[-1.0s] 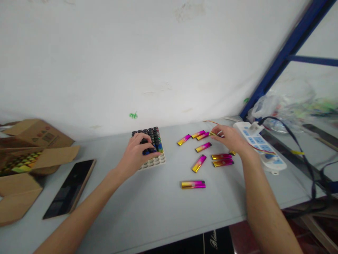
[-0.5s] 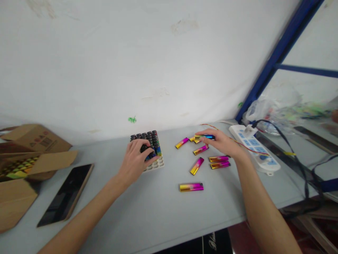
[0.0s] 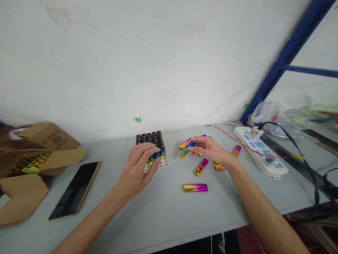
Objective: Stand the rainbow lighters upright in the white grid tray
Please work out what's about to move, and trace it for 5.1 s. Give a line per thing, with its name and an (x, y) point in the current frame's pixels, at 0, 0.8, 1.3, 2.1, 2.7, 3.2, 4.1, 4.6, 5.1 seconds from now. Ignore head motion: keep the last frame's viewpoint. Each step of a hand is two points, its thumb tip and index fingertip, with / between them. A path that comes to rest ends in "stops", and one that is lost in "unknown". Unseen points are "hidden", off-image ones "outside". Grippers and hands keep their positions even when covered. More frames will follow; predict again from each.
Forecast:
blue-gold lighter: (187, 149) (162, 169) (155, 166) (156, 168) (155, 155) (163, 153) stops
pink-gold lighter: (185, 144) (185, 144) (185, 144) (185, 144) (185, 144) (185, 144) (184, 146) (172, 161) (161, 164)
left hand: (159, 159)/(161, 152) (168, 168)/(167, 168) (164, 162)/(157, 175) (165, 163)/(158, 175) (160, 146)/(159, 148) (166, 151)/(164, 148) (165, 166)/(168, 166) (166, 167)/(165, 161) (167, 167)/(165, 169)
right hand: (188, 150)/(187, 148) (179, 148)/(178, 150) (179, 150)/(178, 152) (180, 150)/(179, 153) (185, 145)/(184, 149) (187, 144)/(186, 148) (192, 147)/(188, 143) (179, 157)/(179, 159) (182, 149)/(181, 149)

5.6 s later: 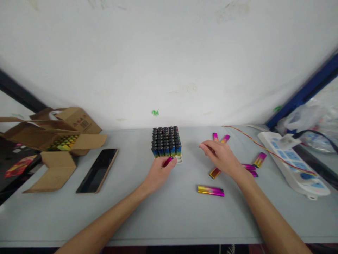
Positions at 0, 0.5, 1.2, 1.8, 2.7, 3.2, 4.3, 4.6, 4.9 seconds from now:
pink-gold lighter: (167, 162) (167, 159) (143, 147) (155, 158) (156, 156) hidden (155, 155) stops
pink-gold lighter: (215, 137) (215, 137) (215, 137) (211, 144) (204, 138) (180, 155) (163, 159) (164, 160) (164, 161)
left hand: (178, 158)/(167, 170) (176, 157)/(167, 168) (145, 138)/(149, 145) (156, 158)/(156, 157) (157, 156)/(154, 151) (178, 159)/(178, 153) (173, 156)/(164, 168) (170, 160)/(165, 168) (171, 159)/(166, 168)
right hand: (200, 147)/(200, 151) (201, 147)/(202, 153) (209, 142)/(207, 144) (210, 145)/(206, 142) (202, 142)/(203, 137) (184, 161)/(187, 161) (196, 150)/(192, 149) stops

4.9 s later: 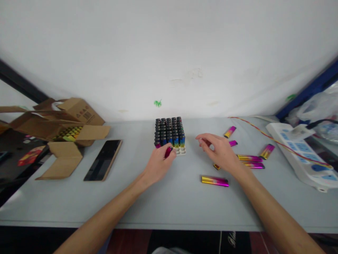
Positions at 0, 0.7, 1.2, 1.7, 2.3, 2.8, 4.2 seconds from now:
pink-gold lighter: (168, 152) (167, 149) (156, 145) (164, 147) (165, 145) hidden (165, 146)
pink-gold lighter: (230, 132) (230, 132) (230, 132) (230, 132) (230, 131) (204, 137) (171, 155)
left hand: (175, 149)/(170, 158) (177, 147)/(168, 153) (158, 134)/(162, 135) (167, 147)/(168, 143) (166, 146)/(169, 139) (185, 154)/(184, 151) (181, 153)/(172, 163)
right hand: (201, 141)/(196, 141) (201, 142)/(196, 142) (202, 143)/(195, 142) (203, 142)/(197, 141) (227, 131)/(229, 130) (204, 133)/(206, 129) (203, 135)/(201, 136)

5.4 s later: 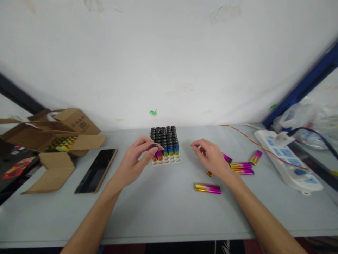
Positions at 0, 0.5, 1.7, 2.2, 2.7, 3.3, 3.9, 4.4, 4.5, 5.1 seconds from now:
pink-gold lighter: (157, 150) (163, 155) stops
pink-gold lighter: (227, 158) hidden (218, 146) (185, 164) (182, 169) (168, 164) (167, 163) (166, 152) (167, 154) (169, 153)
left hand: (156, 148)/(162, 151) (166, 157)/(167, 153) (172, 160)/(174, 155) (181, 161)/(176, 158) (185, 173)/(183, 174) (172, 151)/(175, 168) (171, 152)/(171, 167) (168, 151)/(168, 150) (169, 150)/(170, 148) (173, 154)/(174, 151)
right hand: (194, 148)/(191, 149) (200, 144)/(197, 145) (213, 149)/(217, 149) (187, 153)/(190, 163) (181, 161)/(186, 161) (195, 146)/(197, 154) (194, 147)/(197, 156) (197, 145)/(198, 151) (201, 144)/(202, 148) (210, 141)/(209, 143)

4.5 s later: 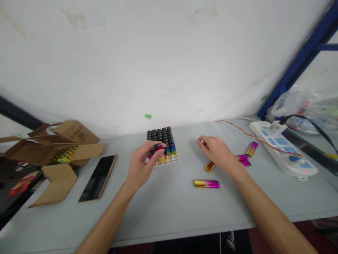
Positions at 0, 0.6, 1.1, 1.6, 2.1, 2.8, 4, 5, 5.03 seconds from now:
pink-gold lighter: (161, 154) (165, 153) (167, 153) stops
pink-gold lighter: (210, 166) (210, 166) (210, 166) (212, 162) (200, 150) (185, 159) (167, 162) stops
left hand: (164, 151)/(165, 149) (170, 154)/(170, 151) (169, 153)/(170, 148) (170, 156)/(170, 153) (169, 154)/(174, 146) (187, 166)/(185, 165) (169, 154)/(167, 171) (167, 154)/(166, 168) (167, 153)/(167, 167)
right hand: (197, 142)/(198, 145) (205, 138)/(205, 140) (202, 157)/(201, 156) (213, 170)/(209, 164) (198, 155)/(196, 151) (190, 155)/(191, 149) (190, 150)/(186, 145) (191, 150)/(187, 147) (191, 150)/(187, 148)

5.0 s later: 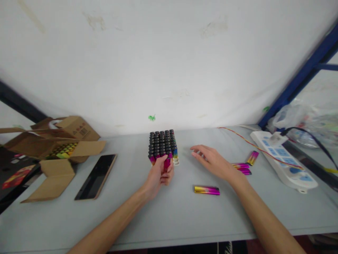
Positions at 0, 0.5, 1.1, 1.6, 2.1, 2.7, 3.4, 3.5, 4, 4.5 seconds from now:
pink-gold lighter: (167, 164) (165, 155) (173, 154) stops
pink-gold lighter: (206, 190) (206, 190) (206, 190) (206, 190) (206, 190) (206, 190) (202, 182) (201, 174) (195, 168) (197, 172)
pink-gold lighter: (241, 166) (241, 166) (241, 166) (241, 166) (241, 166) (222, 170) (198, 175) (197, 170) hidden hidden
pink-gold lighter: (245, 171) (245, 171) (245, 171) (245, 171) (245, 171) (219, 175) (195, 178) hidden hidden hidden
pink-gold lighter: (252, 157) (252, 157) (252, 157) (252, 157) (253, 156) (232, 152) (199, 158) (195, 160) (199, 159) hidden
left hand: (170, 155)/(169, 170) (169, 149)/(169, 152) (181, 157)/(180, 153) (178, 157)/(179, 152) (175, 161)/(181, 153) (166, 160)/(161, 141) (163, 158)/(162, 145) stops
right hand: (193, 154)/(189, 151) (194, 154)/(190, 153) (200, 149)/(196, 144) (211, 144)/(208, 142) (244, 141)/(244, 139) (215, 167)/(212, 156) (197, 186)/(194, 166) (196, 177)/(193, 163) (193, 168)/(199, 165) (195, 159)/(199, 162)

